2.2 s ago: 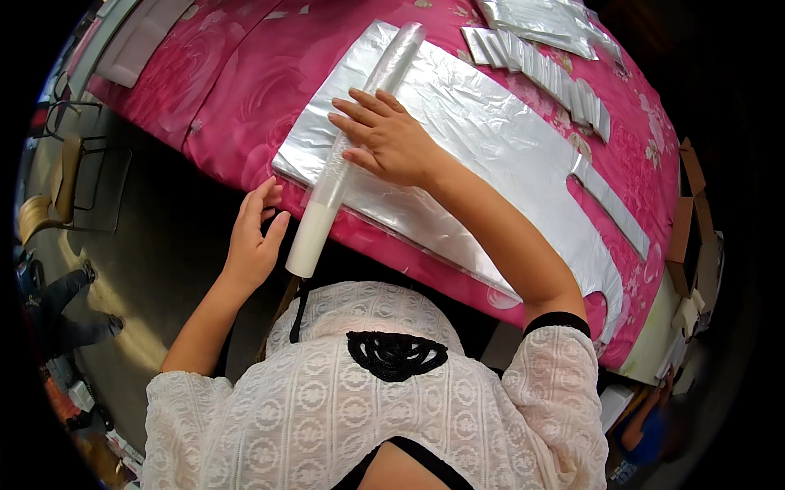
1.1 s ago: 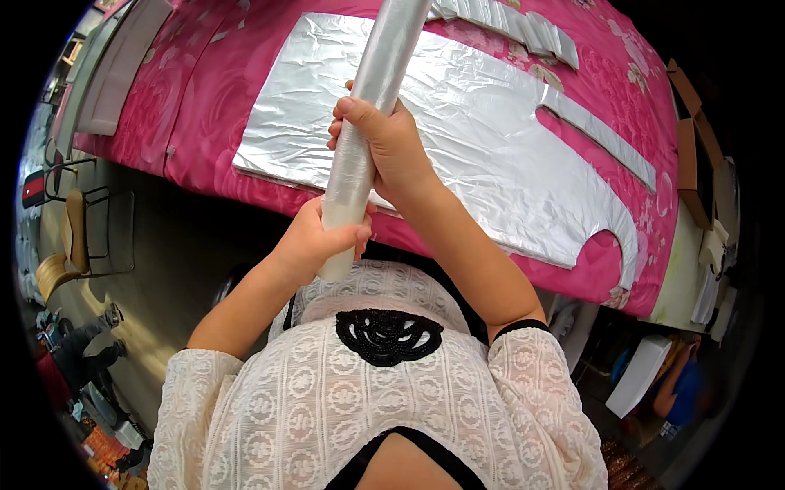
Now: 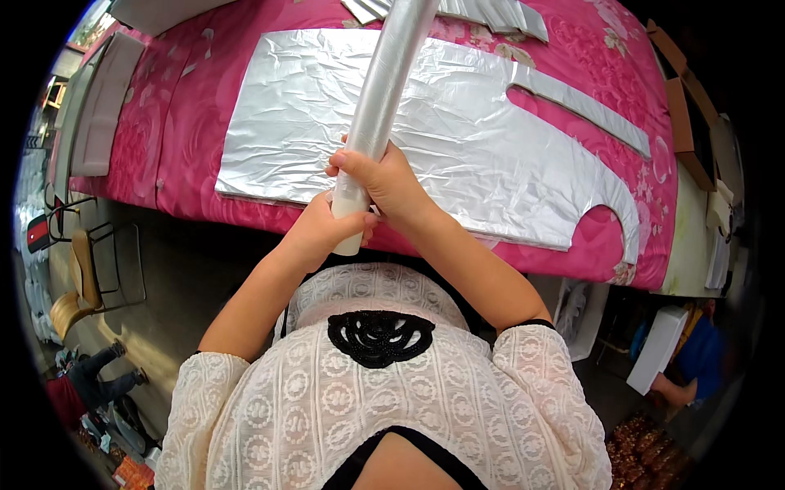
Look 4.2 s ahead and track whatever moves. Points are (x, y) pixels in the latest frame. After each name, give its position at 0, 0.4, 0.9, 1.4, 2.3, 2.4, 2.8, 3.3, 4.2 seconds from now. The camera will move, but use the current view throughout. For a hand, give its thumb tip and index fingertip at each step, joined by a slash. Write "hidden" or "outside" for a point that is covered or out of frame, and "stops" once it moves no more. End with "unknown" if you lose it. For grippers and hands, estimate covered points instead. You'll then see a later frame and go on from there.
white plastic tube: (373, 129) (382, 163) (389, 166) (416, 163) (384, 139) (378, 141) (397, 148) (372, 195) (384, 226)
translucent plastic apron: (385, 83) (395, 141) (404, 142) (437, 134) (403, 100) (397, 102) (416, 109) (406, 155) (508, 142)
left hand: (374, 211)/(370, 202) (337, 228)/(346, 243) (354, 250)/(359, 240) (355, 242)/(372, 228) (378, 233)/(350, 194) (376, 227)/(344, 183) (365, 205)/(374, 217) (328, 250)/(339, 269) (298, 301)/(313, 295)
right hand: (333, 156)/(340, 144) (416, 78)/(410, 83) (399, 104)/(390, 111) (455, 72)/(448, 76) (372, 187)/(382, 180) (369, 202)/(378, 191) (370, 207)/(390, 203) (487, 95)/(482, 95) (574, 103)/(571, 105)

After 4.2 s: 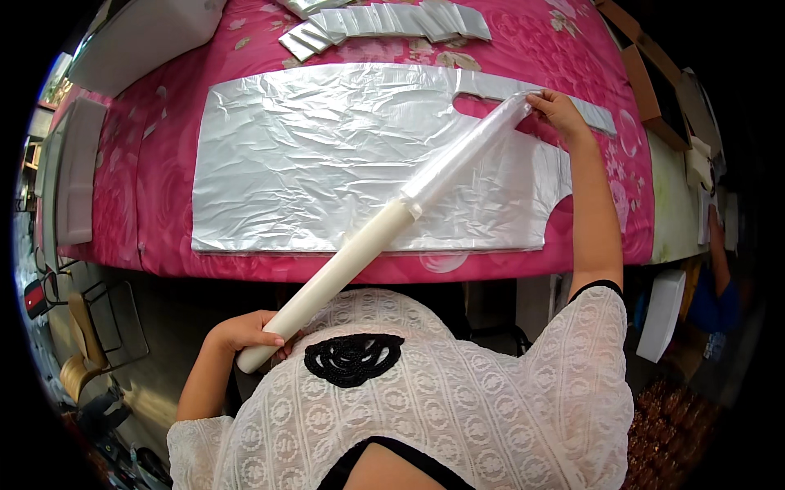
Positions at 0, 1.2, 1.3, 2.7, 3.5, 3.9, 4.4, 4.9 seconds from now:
white plastic tube: (356, 257) (392, 194) (395, 198) (383, 101) stops
translucent plastic apron: (466, 149) (394, 166) (394, 167) (386, 216) (386, 163) (385, 165) (386, 185) (373, 183)
left hand: (286, 343)/(301, 333) (391, 300)/(398, 235) (391, 299)/(398, 236) (365, 286)/(385, 270) (374, 204)/(364, 160) (394, 225)/(383, 172) (374, 221)/(389, 200) (363, 204)/(346, 174)
right hand: (527, 96)/(524, 99) (407, 197)/(404, 170) (411, 204)/(407, 176) (407, 242)/(377, 226) (401, 178)/(403, 193) (401, 182)/(396, 154) (411, 198)/(389, 189) (398, 185)/(401, 192)

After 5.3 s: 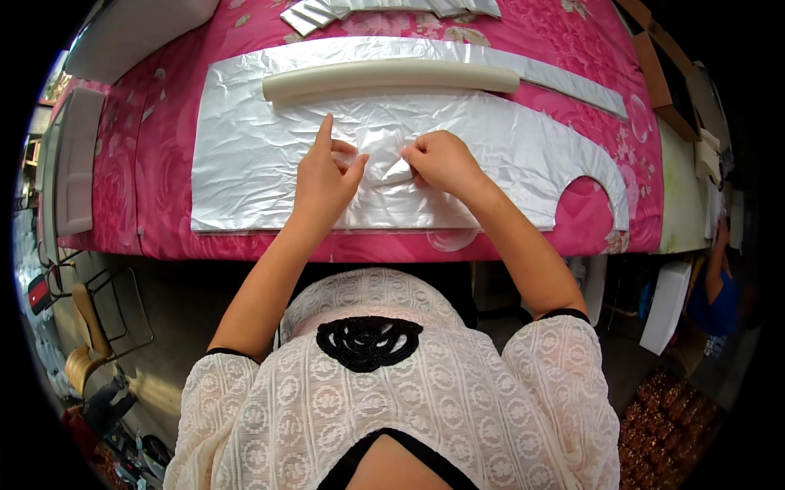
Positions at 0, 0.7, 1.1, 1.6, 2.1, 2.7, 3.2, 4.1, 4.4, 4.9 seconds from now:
white plastic tube: (390, 73) (390, 73) (390, 73) (390, 73) (390, 73) (410, 81) (433, 165) (446, 165) (454, 167) (459, 169)
translucent plastic apron: (383, 157) (394, 166) (378, 149) (449, 57) (494, 7) (486, 2) stops
translucent plastic apron: (405, 125) (405, 125) (405, 125) (405, 125) (405, 125) (405, 125) (405, 125) (463, 149) (499, 152) (363, 156)
left hand: (364, 159)/(333, 117) (419, 203)/(383, 132) (349, 234)/(346, 214) (318, 279)/(320, 273) (333, 255)/(340, 240) (355, 240)/(363, 223) (444, 203)/(452, 151) (456, 200)/(464, 160) (465, 200)/(474, 158) (280, 159)/(281, 161)
right hand: (404, 151)/(416, 176) (407, 172)/(420, 169) (353, 168)/(355, 127) (307, 272)/(293, 249) (501, 2)/(502, 6) (464, 117)/(460, 80) (527, 174)/(533, 148) (605, 178)/(607, 180) (599, 180)/(607, 188) (450, 263)/(467, 244)

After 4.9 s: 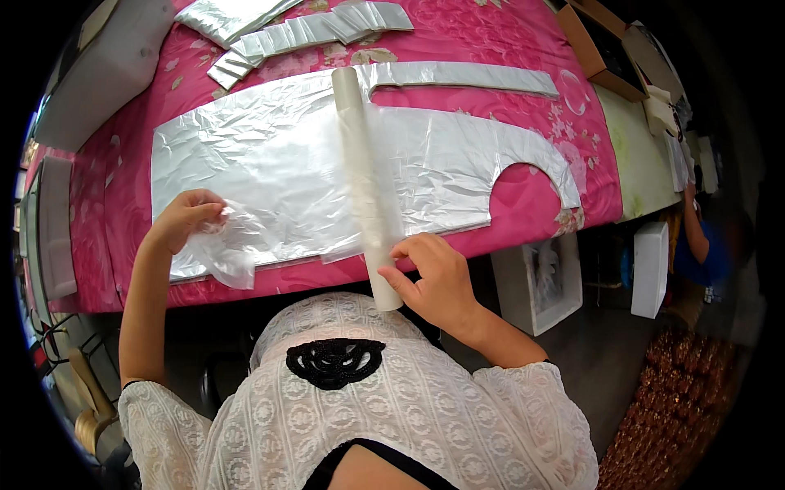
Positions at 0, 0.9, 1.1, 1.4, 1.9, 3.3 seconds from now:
white plastic tube: (364, 186) (363, 184) (364, 180) (364, 180) (364, 180) (215, 216)
translucent plastic apron: (300, 190) (302, 158) (311, 160) (321, 155) (270, 156) (219, 182)
left hand: (221, 208)/(223, 209) (350, 201)/(343, 161) (348, 201)/(344, 159) (350, 201)/(344, 160) (352, 199)/(344, 158) (162, 241)/(169, 229)
right hand: (380, 276)/(393, 255) (368, 208)/(388, 214) (365, 90)/(361, 113) (479, 53)/(466, 45) (192, 130)/(206, 114) (210, 253)/(189, 238)

